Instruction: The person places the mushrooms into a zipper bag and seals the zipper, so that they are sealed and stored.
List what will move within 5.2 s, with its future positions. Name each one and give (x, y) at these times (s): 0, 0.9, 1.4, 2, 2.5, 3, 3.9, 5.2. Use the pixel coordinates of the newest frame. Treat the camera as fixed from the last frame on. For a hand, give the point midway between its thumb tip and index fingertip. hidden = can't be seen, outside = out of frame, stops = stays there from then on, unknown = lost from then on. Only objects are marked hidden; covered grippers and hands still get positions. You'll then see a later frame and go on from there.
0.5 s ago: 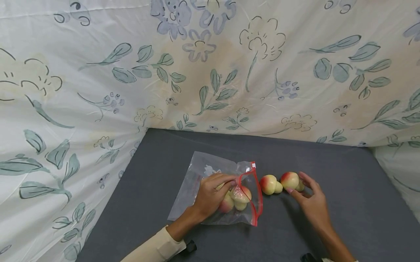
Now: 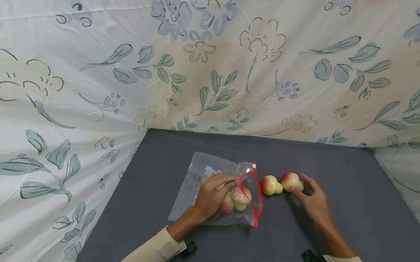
yellow toy mushroom with red-tipped cap: (291, 183) (291, 183) (292, 185) (293, 187) (289, 188) (286, 190) (272, 193) (255, 194)
right hand: (298, 180) (296, 183) (297, 185) (300, 187) (296, 188) (294, 189) (280, 195) (261, 195)

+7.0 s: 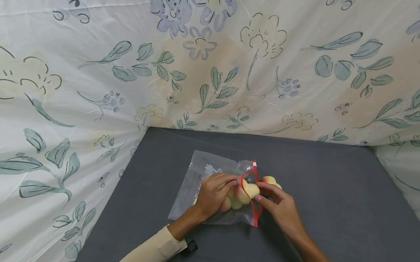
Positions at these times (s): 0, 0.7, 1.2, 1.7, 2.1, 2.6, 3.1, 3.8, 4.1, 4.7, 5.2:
yellow toy mushroom with red-tipped cap: (247, 191) (236, 194) (234, 195) (233, 208) stops
right hand: (257, 190) (250, 195) (250, 198) (254, 198) (256, 200) (262, 199) (269, 194) (275, 188) (277, 186) stops

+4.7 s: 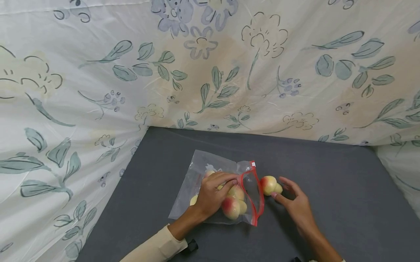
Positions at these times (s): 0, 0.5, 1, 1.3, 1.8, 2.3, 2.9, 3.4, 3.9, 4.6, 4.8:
yellow toy mushroom with red-tipped cap: (270, 186) (271, 185) (270, 185) (270, 187) (271, 188) (273, 189) (273, 189) (267, 190) (260, 191) (250, 190) (247, 192)
right hand: (278, 185) (277, 184) (276, 186) (276, 188) (277, 188) (280, 190) (281, 191) (275, 193) (267, 192) (257, 193) (255, 192)

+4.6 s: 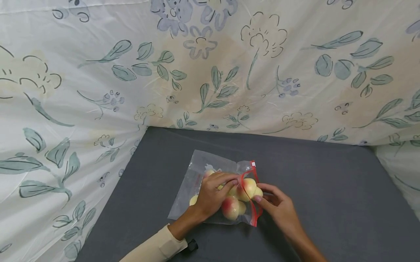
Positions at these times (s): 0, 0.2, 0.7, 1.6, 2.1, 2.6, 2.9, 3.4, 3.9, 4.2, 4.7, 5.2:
clear zipper bag with red seal: (215, 188) (215, 188) (215, 188) (214, 187) (214, 187) (215, 185) (217, 182) (215, 178) (210, 169) (209, 173) (216, 181) (221, 185)
yellow toy mushroom with red-tipped cap: (232, 207) (232, 207) (232, 207) (232, 207) (227, 209) (224, 205) (220, 200) (207, 195) (203, 187) (197, 191) (207, 197) (213, 204)
yellow toy mushroom with red-tipped cap: (249, 190) (246, 191) (241, 192) (235, 193) (233, 191) (230, 188) (225, 181) (211, 173) (197, 164) (198, 169) (212, 177) hidden
left hand: (241, 182) (241, 182) (241, 182) (242, 181) (241, 180) (235, 174) (227, 166) (211, 154) (191, 144) (199, 149) (227, 161) (248, 173)
right hand: (257, 192) (255, 192) (251, 191) (246, 195) (251, 194) (267, 195) (272, 195) (277, 196) (284, 198) (284, 199) (287, 200) (289, 198)

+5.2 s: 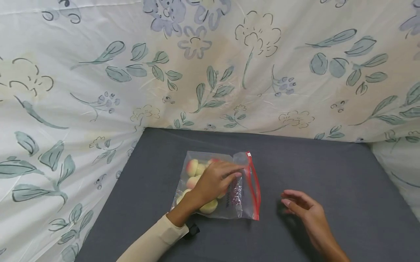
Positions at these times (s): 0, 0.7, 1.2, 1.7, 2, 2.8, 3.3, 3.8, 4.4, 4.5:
left hand: (244, 173) (250, 184) (247, 186) (248, 188) (248, 188) (250, 190) (260, 167) (258, 155) (255, 159) (256, 159)
right hand: (286, 197) (279, 187) (273, 175) (266, 165) (262, 162) (256, 159) stops

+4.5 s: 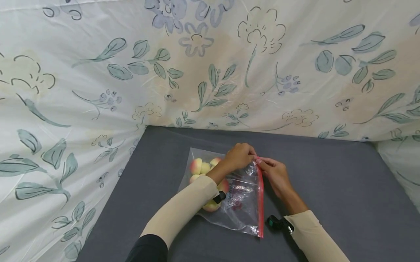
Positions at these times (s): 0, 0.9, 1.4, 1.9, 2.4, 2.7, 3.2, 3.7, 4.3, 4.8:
left hand: (258, 158) (258, 158) (258, 156) (258, 155) (258, 154) (258, 153) (258, 153) (257, 151) (256, 150) (255, 148)
right hand: (258, 160) (257, 163) (259, 165) (259, 168) (259, 173) (260, 176) (261, 180) (260, 184) (260, 190) (259, 196)

